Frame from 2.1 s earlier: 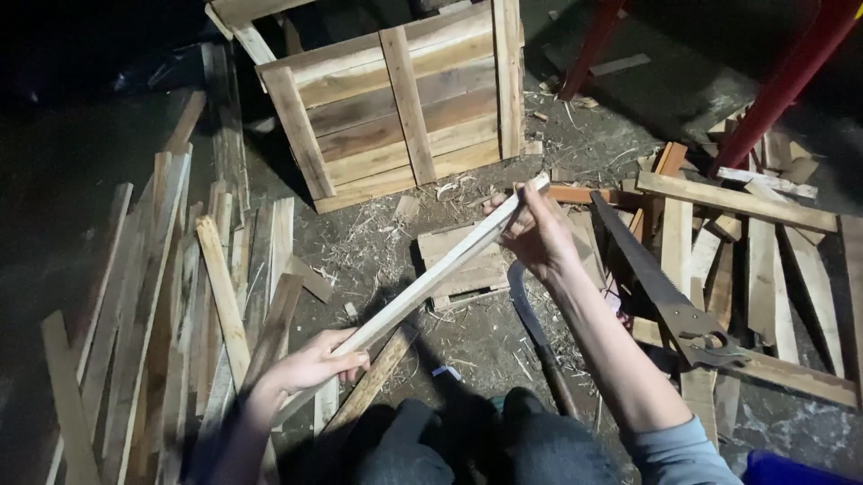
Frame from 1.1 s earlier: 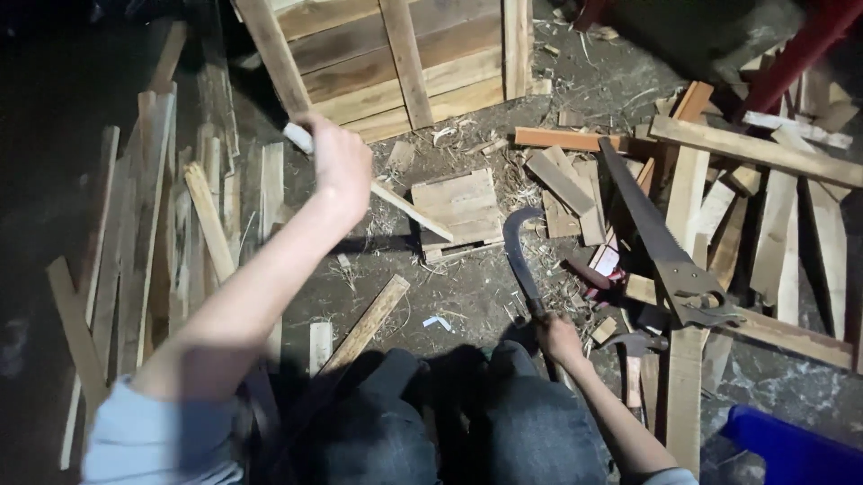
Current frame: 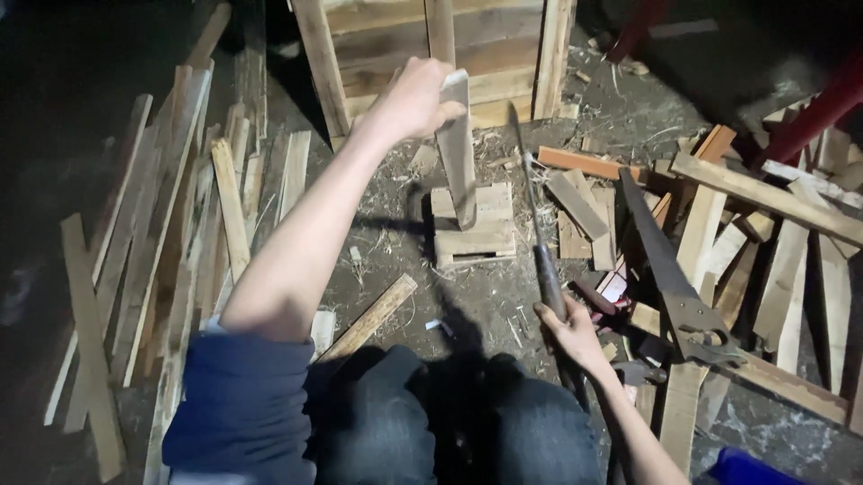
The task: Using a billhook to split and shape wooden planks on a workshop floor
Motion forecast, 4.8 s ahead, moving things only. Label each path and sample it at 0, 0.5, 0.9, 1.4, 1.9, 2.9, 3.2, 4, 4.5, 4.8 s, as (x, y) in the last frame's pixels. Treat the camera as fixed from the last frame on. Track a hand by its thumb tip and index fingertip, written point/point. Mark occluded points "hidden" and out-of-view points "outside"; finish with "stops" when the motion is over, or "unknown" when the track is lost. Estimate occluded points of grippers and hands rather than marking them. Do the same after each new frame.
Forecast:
pale wooden plank: (458, 155) (457, 152) (456, 141) (456, 142) (442, 140) (453, 149) (445, 145) (453, 148) (443, 150) (442, 148)
long-handled billhook: (545, 267) (506, 227) (517, 273) (532, 251) (510, 272) (504, 244) (507, 281) (512, 237) (498, 261) (496, 249)
left hand: (457, 109)/(454, 82) (428, 117)/(413, 113) (426, 107)/(420, 83) (423, 105)/(423, 72) (403, 104)/(396, 72) (424, 117)/(411, 87) (410, 112)/(406, 73) (424, 115)/(419, 86) (409, 118)/(404, 81) (412, 115)/(403, 77)
right hand: (538, 309)/(539, 309) (506, 276)/(511, 258) (518, 315)/(525, 302) (526, 301)/(533, 279) (510, 311)/(519, 300) (501, 292)/(508, 279) (505, 318)/(513, 303) (504, 286)/(512, 274) (497, 302)/(502, 289) (494, 296)/(502, 284)

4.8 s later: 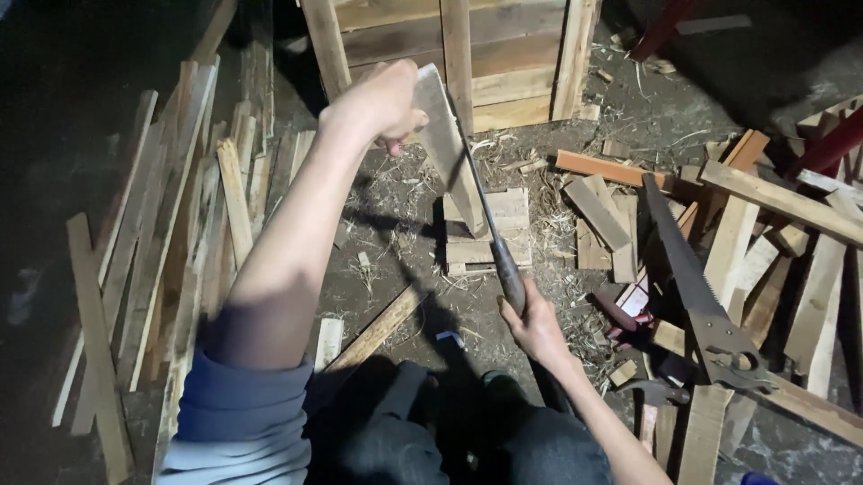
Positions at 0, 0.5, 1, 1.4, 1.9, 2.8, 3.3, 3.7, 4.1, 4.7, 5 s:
pale wooden plank: (449, 155) (462, 148) (458, 152) (451, 145) (439, 148) (423, 162) (427, 166) (424, 163) (421, 160) (451, 147) (453, 142)
long-handled billhook: (504, 259) (510, 224) (512, 261) (511, 277) (511, 274) (496, 270) (501, 284) (507, 289) (496, 270) (499, 226) (517, 278)
left hand: (417, 122)/(409, 80) (423, 106)/(427, 84) (422, 115)/(423, 90) (411, 109)/(410, 68) (404, 111)/(397, 72) (383, 138)/(371, 112) (387, 143)/(380, 112) (383, 139)/(377, 110) (381, 131)/(367, 106) (422, 114)/(415, 80) (423, 105)/(427, 57)
right hand: (502, 305)/(510, 292) (506, 279)/(514, 267) (510, 305)/(514, 286) (511, 315)/(518, 302) (512, 314)/(517, 303) (500, 311)/(508, 295) (506, 328)/(517, 316) (510, 330)/(519, 316) (499, 309)/(505, 297) (498, 276)/(505, 266) (519, 319)/(527, 305)

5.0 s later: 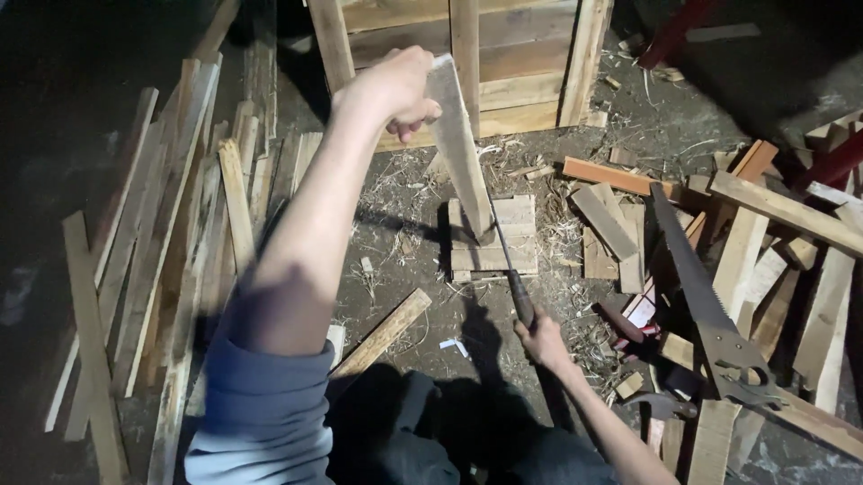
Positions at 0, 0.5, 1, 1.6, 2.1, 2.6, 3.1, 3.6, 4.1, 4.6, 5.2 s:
long-handled billhook: (516, 286) (514, 253) (511, 224) (508, 232) (508, 239) (510, 256) (512, 270) (518, 286) (523, 297) (517, 283) (513, 275)
left hand: (430, 113)/(434, 66) (438, 116)/(431, 92) (437, 104)/(436, 79) (428, 102)/(429, 86) (428, 101)/(416, 86) (415, 99)/(406, 85) (414, 100)/(403, 100) (414, 105)/(405, 77) (404, 113)/(404, 83) (401, 110)/(396, 74) (422, 109)/(419, 57)
right hand: (518, 327)/(526, 313) (509, 290)/(514, 279) (505, 269)/(511, 259) (505, 277)/(509, 259) (505, 283)/(512, 272) (506, 298)/(510, 288) (510, 310)/(514, 302) (518, 329)/(527, 305) (527, 342)/(531, 332) (519, 328)/(525, 311) (508, 314)/(512, 305)

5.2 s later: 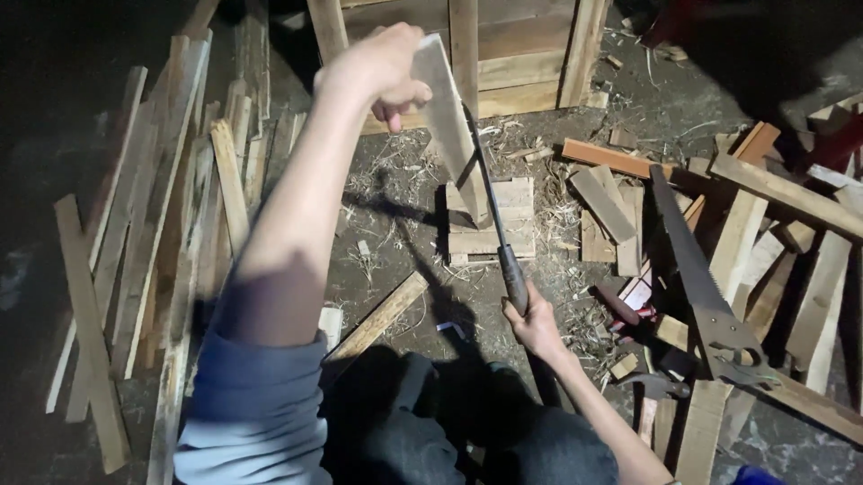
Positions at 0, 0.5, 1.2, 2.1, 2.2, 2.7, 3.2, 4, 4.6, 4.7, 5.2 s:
pale wooden plank: (452, 135) (453, 142) (463, 145) (472, 143) (468, 141) (473, 141) (476, 147) (480, 146) (476, 147) stops
long-handled billhook: (511, 265) (507, 244) (517, 254) (519, 237) (517, 252) (519, 248) (518, 253) (523, 243) (522, 259) (522, 244) (521, 244)
left hand: (420, 94)/(417, 41) (419, 106)/(415, 60) (434, 105)/(427, 56) (443, 104)/(442, 71) (442, 103)/(433, 64) (448, 104)/(443, 69) (443, 107)/(452, 76) (452, 103)/(459, 68) (447, 108)/(448, 80) (447, 107)/(450, 79) (443, 106)/(443, 71)
right hand: (506, 304)/(510, 295) (506, 293)/(515, 284) (516, 299)/(522, 285) (516, 291)/(522, 277) (517, 301)/(523, 291) (517, 296)/(528, 279) (515, 300)/(525, 288) (522, 292)/(528, 269) (520, 306)/(528, 284) (520, 296)/(525, 273) (519, 295)/(524, 274)

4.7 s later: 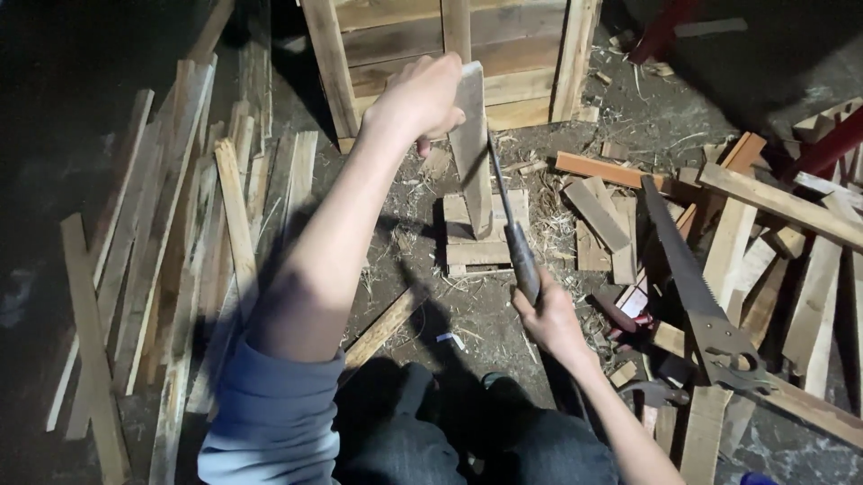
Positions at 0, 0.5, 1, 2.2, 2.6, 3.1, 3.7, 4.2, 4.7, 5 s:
pale wooden plank: (472, 154) (468, 152) (451, 154) (415, 162) (423, 158) (414, 169) (410, 179) (421, 173) (427, 170) (429, 170)
long-handled billhook: (519, 247) (519, 247) (510, 269) (487, 270) (490, 261) (483, 272) (497, 280) stops
left hand: (442, 115)/(445, 88) (439, 113)/(438, 79) (421, 118)/(414, 75) (362, 141)/(351, 94) (383, 133)/(378, 101) (363, 150)/(356, 132) (357, 170)/(349, 146) (372, 159)/(367, 134) (384, 157)/(385, 114) (388, 156)/(382, 124)
right hand: (519, 298)/(523, 275) (518, 297)/(522, 276) (512, 314)/(519, 295) (501, 318)/(507, 295) (501, 310)/(503, 291) (488, 319)/(497, 304) (503, 325)/(514, 308) (503, 320)/(514, 308) (503, 319)/(515, 320) (503, 323)/(513, 307)

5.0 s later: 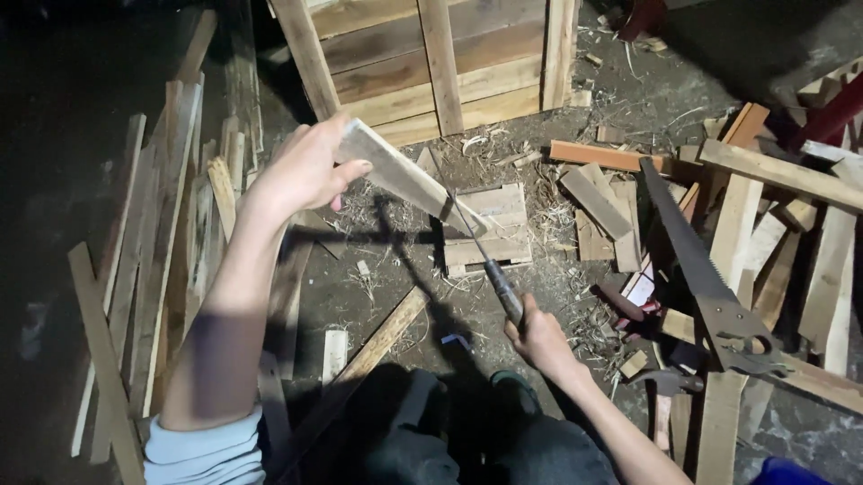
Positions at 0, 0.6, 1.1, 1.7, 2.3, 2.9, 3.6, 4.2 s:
pale wooden plank: (411, 181) (411, 179) (419, 169) (428, 170) (444, 165) (456, 164) (449, 167) (446, 164)
long-handled billhook: (500, 282) (494, 277) (506, 277) (509, 281) (519, 280) (519, 260) (518, 274) (517, 277)
left hand: (368, 170)/(361, 139) (378, 163)/(371, 134) (382, 150)/(383, 102) (389, 140)/(384, 92) (420, 139)/(411, 97) (431, 131)/(429, 96) (423, 134)/(423, 103) (421, 134)/(423, 96)
right hand: (503, 327)/(513, 310) (501, 329)/(514, 300) (510, 324)/(509, 317) (509, 317)/(516, 319) (520, 328)/(525, 311) (522, 314)/(524, 293) (519, 318)/(518, 301) (516, 314)/(518, 315)

